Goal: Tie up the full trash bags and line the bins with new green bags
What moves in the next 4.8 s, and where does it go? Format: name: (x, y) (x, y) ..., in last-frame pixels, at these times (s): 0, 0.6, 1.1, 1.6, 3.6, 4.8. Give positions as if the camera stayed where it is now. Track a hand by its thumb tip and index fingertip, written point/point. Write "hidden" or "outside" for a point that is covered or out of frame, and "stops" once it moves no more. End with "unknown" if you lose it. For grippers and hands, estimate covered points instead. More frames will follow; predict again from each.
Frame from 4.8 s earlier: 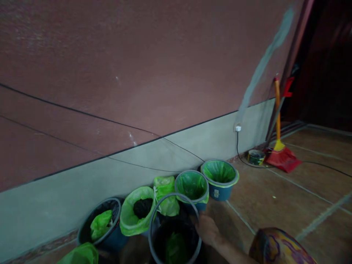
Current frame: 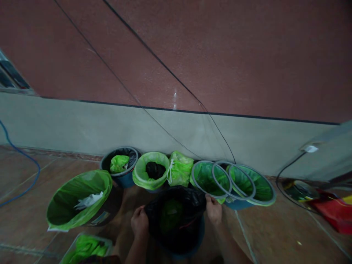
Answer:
black trash bag with red drawstring: (176, 217) (174, 214) (175, 215) (179, 216) (180, 220) (187, 219)
right hand: (207, 193)/(204, 198) (194, 189)/(193, 189) (198, 197)/(205, 194) (216, 210)/(211, 208) (191, 216)/(188, 221) unknown

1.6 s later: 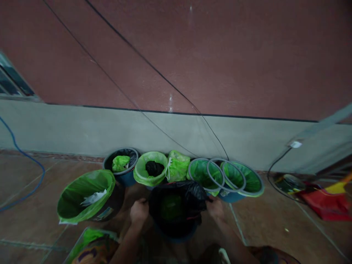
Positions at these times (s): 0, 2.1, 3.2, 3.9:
left hand: (146, 203)/(148, 202) (178, 179)/(179, 182) (183, 187)/(183, 194) (180, 182)/(180, 188)
right hand: (209, 201)/(205, 200) (187, 205)/(184, 210) unknown

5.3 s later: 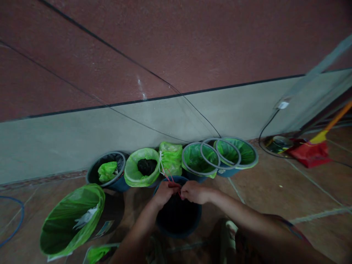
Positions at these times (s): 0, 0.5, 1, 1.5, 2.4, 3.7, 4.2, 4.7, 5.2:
left hand: (179, 190)/(183, 192) (180, 190)/(185, 192) (176, 184)/(179, 186) (174, 184)/(177, 188) (172, 186)/(174, 190) (183, 193)/(183, 195) (179, 187)/(179, 193) (178, 187)/(178, 189) (175, 188)/(176, 182)
right hand: (184, 193)/(185, 201) (183, 188)/(175, 188) (181, 188)/(176, 189) unknown

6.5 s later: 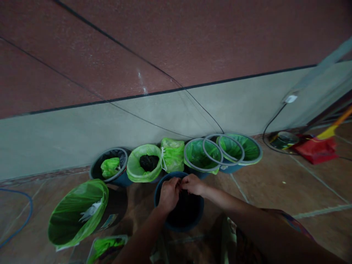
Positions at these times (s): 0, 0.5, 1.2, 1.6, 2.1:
left hand: (177, 186)/(182, 184) (176, 186)/(181, 189) (177, 190)/(178, 192) (176, 191)/(177, 192) (178, 187)/(180, 189)

